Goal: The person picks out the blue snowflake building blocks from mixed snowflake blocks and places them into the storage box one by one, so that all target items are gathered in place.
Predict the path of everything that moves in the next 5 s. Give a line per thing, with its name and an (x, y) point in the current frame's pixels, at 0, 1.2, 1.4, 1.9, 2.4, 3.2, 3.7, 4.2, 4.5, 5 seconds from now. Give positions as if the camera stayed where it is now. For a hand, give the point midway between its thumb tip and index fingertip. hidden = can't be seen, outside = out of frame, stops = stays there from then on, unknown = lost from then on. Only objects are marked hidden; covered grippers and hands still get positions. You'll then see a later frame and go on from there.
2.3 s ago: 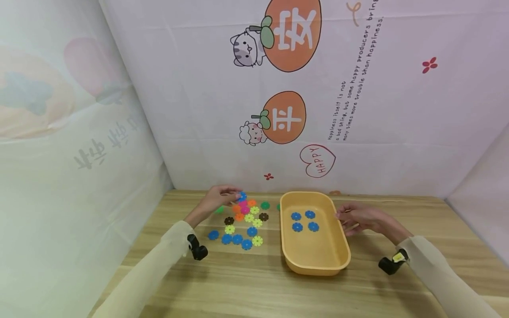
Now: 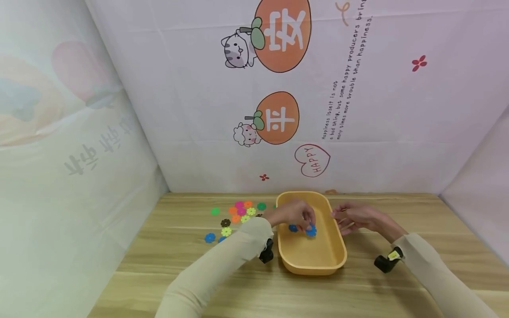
left hand: (315, 227) (318, 224) (317, 222) (309, 214) (290, 208) (265, 221) (255, 234) (254, 234) (254, 234) (256, 226)

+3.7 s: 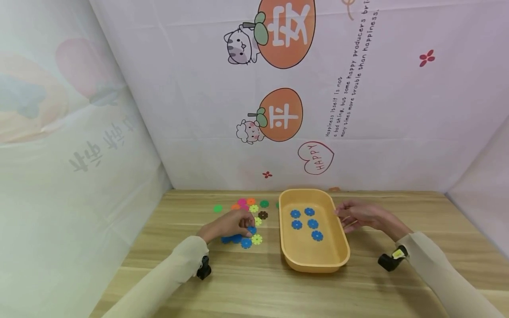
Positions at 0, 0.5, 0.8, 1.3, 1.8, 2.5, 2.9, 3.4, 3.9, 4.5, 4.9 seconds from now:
blue snowflake block: (252, 231) (251, 230) (250, 229) (252, 228) (256, 215) (270, 205) (282, 201) (296, 212) (300, 231) (300, 234) (299, 235)
left hand: (258, 232) (257, 232) (256, 231) (259, 224) (260, 213) (273, 201) (285, 198) (301, 208) (307, 226) stops

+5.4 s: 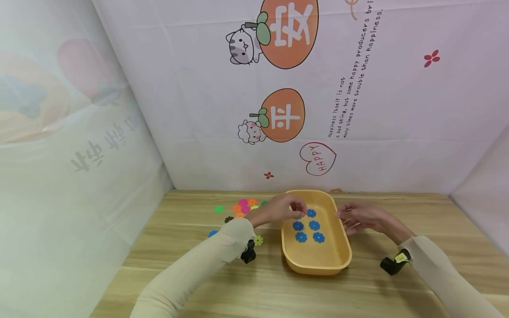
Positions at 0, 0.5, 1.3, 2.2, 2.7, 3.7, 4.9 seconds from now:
blue snowflake block: (212, 233) (212, 233) (212, 233) (214, 234) (214, 232) (229, 210) (287, 209)
left hand: (310, 215) (294, 203) (248, 217) (220, 236) (219, 237) (232, 209) (291, 206)

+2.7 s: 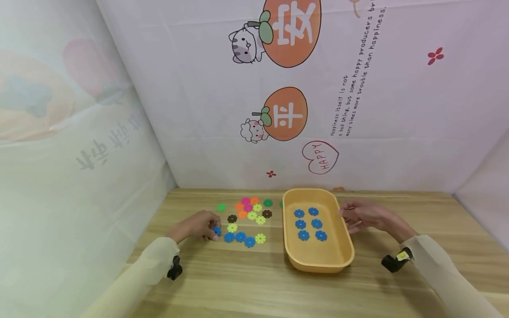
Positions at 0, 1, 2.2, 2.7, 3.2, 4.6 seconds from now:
blue snowflake block: (217, 231) (232, 209) (289, 207) (328, 229) (328, 244) (326, 250)
left hand: (222, 236) (235, 208) (294, 204) (330, 225) (334, 240) (327, 231)

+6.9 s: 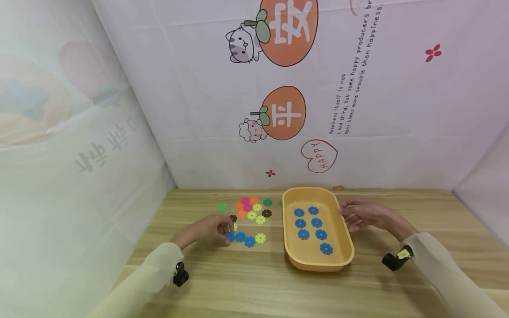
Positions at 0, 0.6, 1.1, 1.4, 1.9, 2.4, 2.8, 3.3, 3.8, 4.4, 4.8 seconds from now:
blue snowflake block: (231, 237) (229, 235) (228, 234) (235, 229) (242, 213) (264, 206) (288, 209) (307, 229) (307, 246) stops
left hand: (236, 237) (236, 237) (236, 236) (241, 228) (248, 211) (269, 204) (294, 207) (314, 226) (314, 242) (314, 240) (313, 235)

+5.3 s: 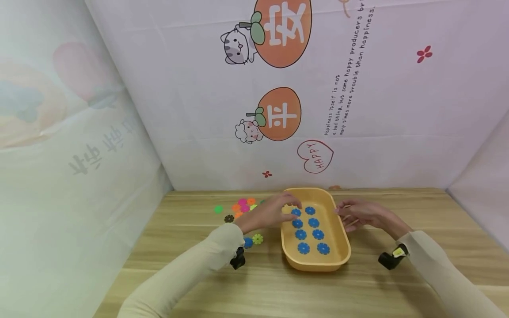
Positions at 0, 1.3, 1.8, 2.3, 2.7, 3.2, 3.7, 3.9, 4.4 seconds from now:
blue snowflake block: (239, 238) (239, 238) (239, 238) (239, 237) (241, 238) (243, 233) (263, 212) (278, 210) (312, 251)
left hand: (305, 213) (254, 217) (244, 240) (244, 240) (246, 237) (249, 230) (268, 211) (283, 209) (318, 245)

